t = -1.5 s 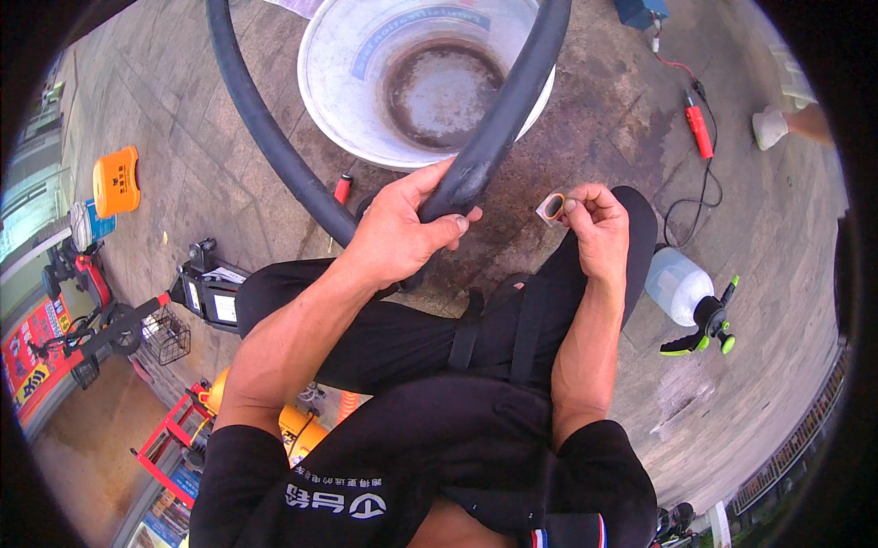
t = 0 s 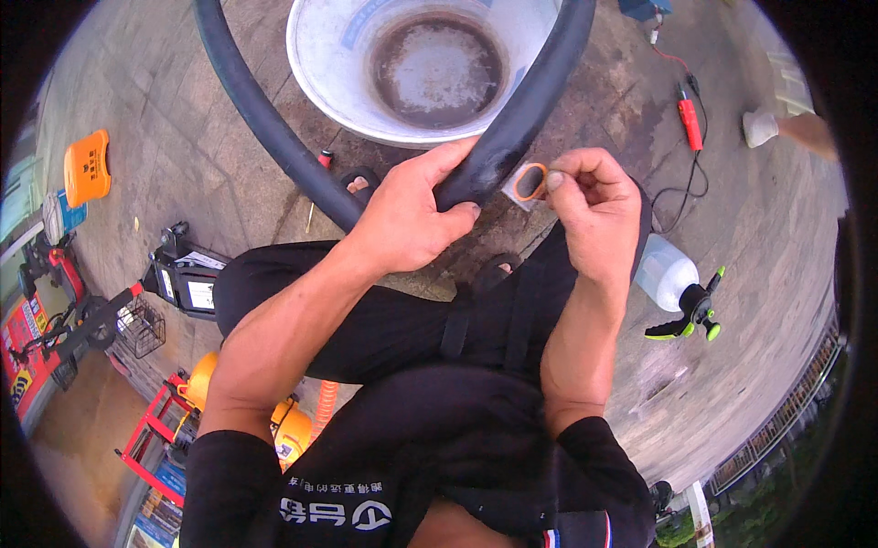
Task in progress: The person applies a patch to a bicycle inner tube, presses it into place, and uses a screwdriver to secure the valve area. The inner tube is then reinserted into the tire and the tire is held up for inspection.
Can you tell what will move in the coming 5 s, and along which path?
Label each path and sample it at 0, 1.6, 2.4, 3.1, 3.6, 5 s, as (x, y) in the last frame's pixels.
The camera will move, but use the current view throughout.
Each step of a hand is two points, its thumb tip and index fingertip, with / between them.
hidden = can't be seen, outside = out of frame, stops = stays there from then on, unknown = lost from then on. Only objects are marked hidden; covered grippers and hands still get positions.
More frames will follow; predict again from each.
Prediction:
orange-rimmed tire patch: (530, 182) (492, 174) (490, 174) (488, 173) (484, 172) (471, 165)
left hand: (471, 213)/(490, 141) (467, 209)/(487, 143) (470, 212)/(490, 144) (467, 213)/(492, 145) (467, 214)/(489, 146) (469, 167)/(473, 167)
right hand: (552, 174)/(556, 170) (516, 163)/(518, 162) (512, 167)/(517, 161) (510, 166)/(513, 161) (507, 164)/(510, 159) (493, 168)/(499, 161)

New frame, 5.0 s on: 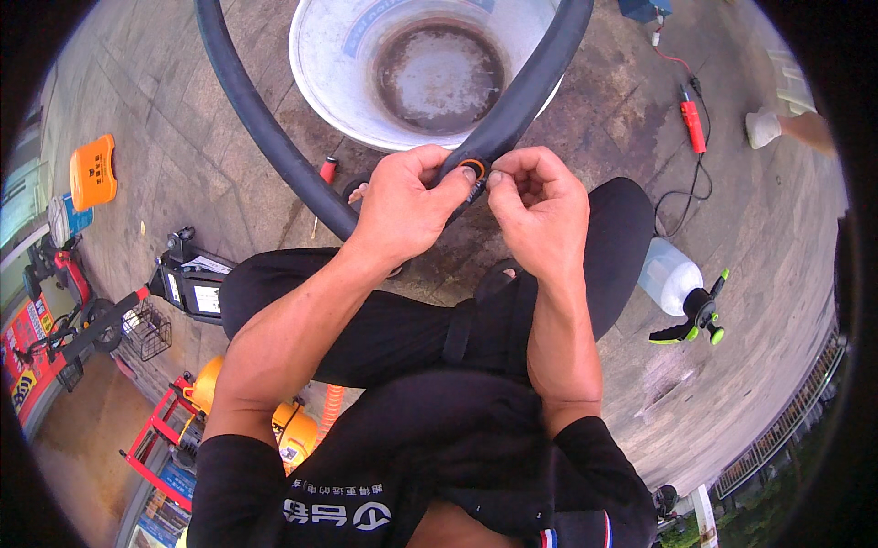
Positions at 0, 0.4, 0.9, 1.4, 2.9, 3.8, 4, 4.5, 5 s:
black rubber inner tube: (514, 112) (518, 113) (547, 73) (539, 83) (546, 83) stops
left hand: (471, 175)/(475, 175) (477, 176)/(483, 172) (470, 184)/(473, 178) (475, 179)/(476, 176) (482, 180)/(486, 180) (475, 192)/(484, 200) (476, 189)/(485, 198) (476, 195)/(485, 206) (477, 190)/(482, 205)
right hand: (494, 175)/(500, 169) (478, 174)/(506, 152) (502, 174)/(475, 123) (492, 171)/(493, 157) stops

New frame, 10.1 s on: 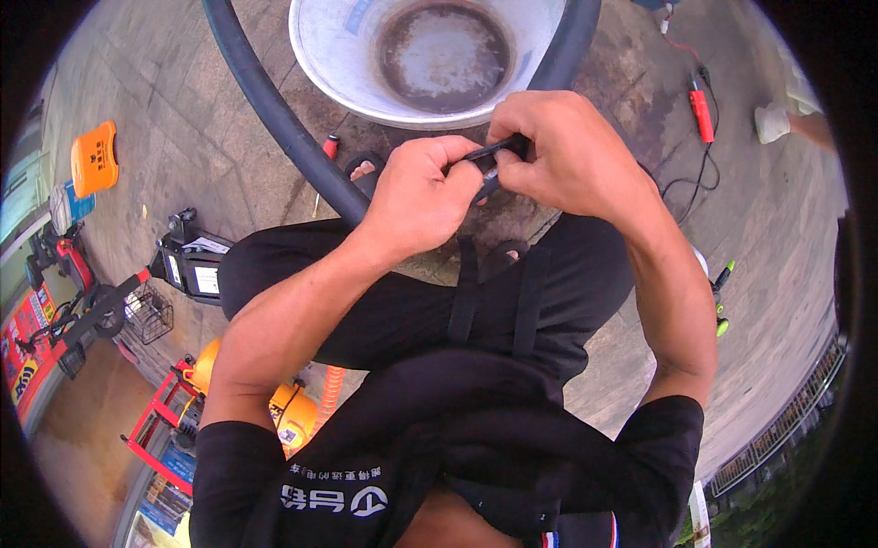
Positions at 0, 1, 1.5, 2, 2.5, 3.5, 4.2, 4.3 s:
black rubber inner tube: (558, 68) (557, 60) (555, 61) (557, 63) (539, 102) (552, 137) (548, 125) (546, 123)
orange-rimmed tire patch: hidden hidden hidden hidden (497, 160) (515, 198) (509, 176) (504, 174)
left hand: (479, 166)/(490, 174) (477, 168)/(480, 166) (472, 163)/(483, 169) (480, 170)/(477, 172) (496, 171)/(499, 153) (514, 183)/(499, 183) (512, 177)/(509, 170) (505, 181)/(501, 178)
right hand: (513, 156)/(509, 141) (508, 146)/(511, 130) (511, 148)/(508, 132) (515, 149)/(512, 134) (506, 173)/(512, 184) (525, 190)/(521, 185) (517, 176)/(517, 186) (515, 173)/(515, 183)

